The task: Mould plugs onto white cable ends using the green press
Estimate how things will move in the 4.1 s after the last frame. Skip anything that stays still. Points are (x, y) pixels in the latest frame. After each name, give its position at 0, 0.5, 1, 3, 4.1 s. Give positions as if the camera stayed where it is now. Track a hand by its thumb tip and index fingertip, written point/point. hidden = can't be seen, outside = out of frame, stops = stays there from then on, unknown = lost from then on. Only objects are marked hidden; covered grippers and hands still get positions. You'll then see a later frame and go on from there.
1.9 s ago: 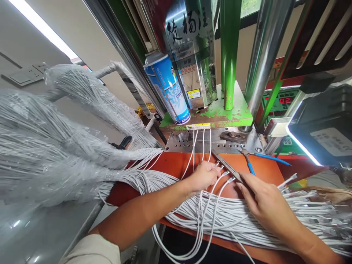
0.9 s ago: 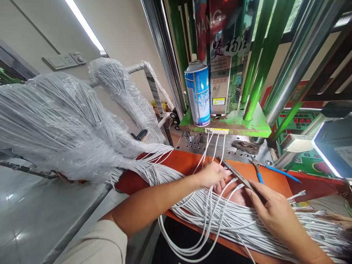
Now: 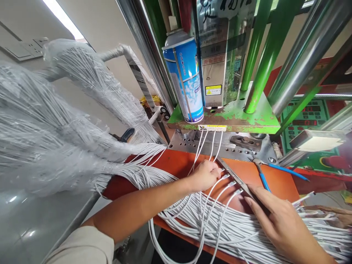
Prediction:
metal jig bar with pegs: (238, 180) (232, 183) (232, 183) (232, 183) (226, 172)
bunch of four white cables: (208, 145) (208, 145) (210, 149) (204, 191) (149, 196)
bunch of four white cables: (212, 200) (215, 203) (215, 203) (215, 203) (222, 200)
left hand: (220, 171)/(218, 179) (205, 140)/(202, 135) (217, 127)/(219, 133) (198, 186)/(204, 183) (236, 244)/(230, 212)
right hand: (248, 202)/(242, 190) (238, 153)/(237, 140) (222, 115)/(226, 113) unknown

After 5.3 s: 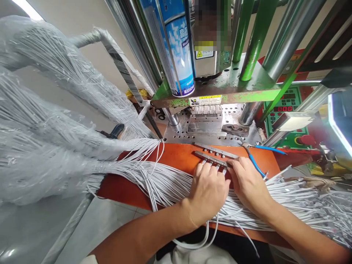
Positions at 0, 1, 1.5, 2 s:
metal jig bar with pegs: (213, 160) (211, 162) (212, 116) hidden
bunch of four white cables: (212, 187) (210, 189) (209, 135) (210, 133)
left hand: (227, 179)/(220, 182) (226, 182)/(219, 183) (217, 140)/(211, 145) (208, 124)/(211, 119)
right hand: (230, 170)/(226, 167) (230, 173)/(223, 170) (224, 108)/(224, 115) unknown

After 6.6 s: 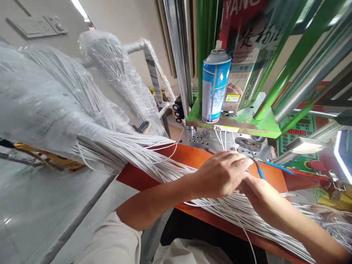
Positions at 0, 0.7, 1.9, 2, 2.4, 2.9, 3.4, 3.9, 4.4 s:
metal jig bar with pegs: hidden (236, 164) (241, 170) (240, 169) (239, 167) (247, 169) (245, 170) (248, 168) (250, 169)
bunch of four white cables: hidden (243, 211) (222, 182) (220, 181) (220, 184) (227, 189) (226, 189) (227, 187) (227, 185)
left hand: (248, 180)/(253, 169) (264, 223)/(252, 231) (243, 171)/(239, 180) (243, 172)/(238, 180) (246, 172)/(239, 180) (242, 167)/(237, 173) (251, 173)/(243, 180) (236, 167)/(234, 171) (238, 164)/(238, 170)
right hand: (241, 185)/(238, 188) (261, 197)/(266, 205) (247, 177)/(246, 180) (247, 177)/(245, 179) (246, 178)/(247, 179) (258, 181)/(255, 183) (252, 183)/(252, 186) (256, 181)/(254, 183) (255, 182)/(256, 185)

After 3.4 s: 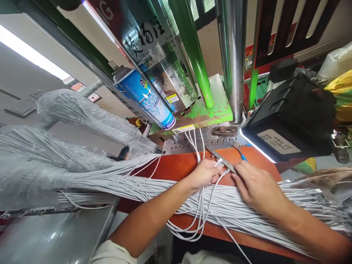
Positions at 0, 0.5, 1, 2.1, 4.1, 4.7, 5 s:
metal jig bar with pegs: hidden hidden hidden hidden (196, 122) (201, 144) (203, 155)
metal jig bar with pegs: (224, 162) (225, 160) (225, 160) (220, 165) (214, 168) stops
bunch of four white cables: (196, 144) (196, 144) (196, 144) (196, 144) (186, 149) (187, 190) (191, 194)
bunch of four white cables: (205, 192) (206, 189) (205, 186) (206, 188) (184, 229) stops
white plastic moulding runner: hidden hidden hidden hidden hidden (196, 169) (201, 182)
left hand: (227, 166)/(223, 175) (215, 163)/(214, 167) (217, 158)/(216, 165) (209, 159)/(209, 167) (179, 134)/(193, 139) (184, 189)/(197, 199) (185, 199)/(198, 209)
right hand: (234, 175)/(236, 178) (236, 172)/(237, 174) (234, 174)/(239, 176) (231, 180)/(232, 178) (202, 117)/(206, 115) (219, 152)/(225, 158) (208, 151)/(210, 168)

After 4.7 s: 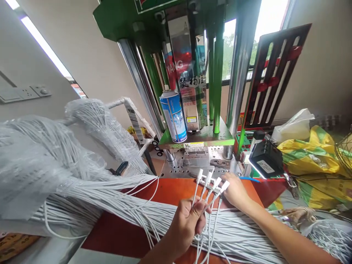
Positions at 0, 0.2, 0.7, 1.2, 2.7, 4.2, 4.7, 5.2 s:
metal jig bar with pegs: (208, 171) (211, 181) stops
bunch of four white cables: (212, 238) (212, 238) (212, 238) (212, 238) (195, 166) stops
white plastic moulding runner: (211, 186) (216, 196) (297, 203) hidden hidden hidden hidden hidden
left hand: (204, 201)/(209, 216) (207, 207)/(211, 224) unknown
right hand: (219, 179)/(223, 186) (217, 175)/(215, 191) (303, 205)/(309, 216) (258, 206)/(251, 200) (202, 153)/(199, 151) unknown

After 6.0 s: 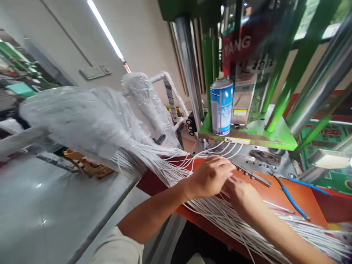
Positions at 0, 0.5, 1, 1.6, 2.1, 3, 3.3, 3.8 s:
metal jig bar with pegs: (253, 175) (253, 175) (253, 175) (247, 172) (244, 174) (243, 174) stops
bunch of four white cables: hidden hidden (245, 221) (228, 187) (226, 193) (225, 193) (224, 192) (224, 190)
left hand: (233, 177)/(238, 173) (221, 242)/(209, 235) (261, 224)/(260, 245) (247, 175)/(244, 182) (246, 181)/(243, 189) (244, 177)/(236, 186) (245, 174)/(237, 182) (246, 174)/(238, 184)

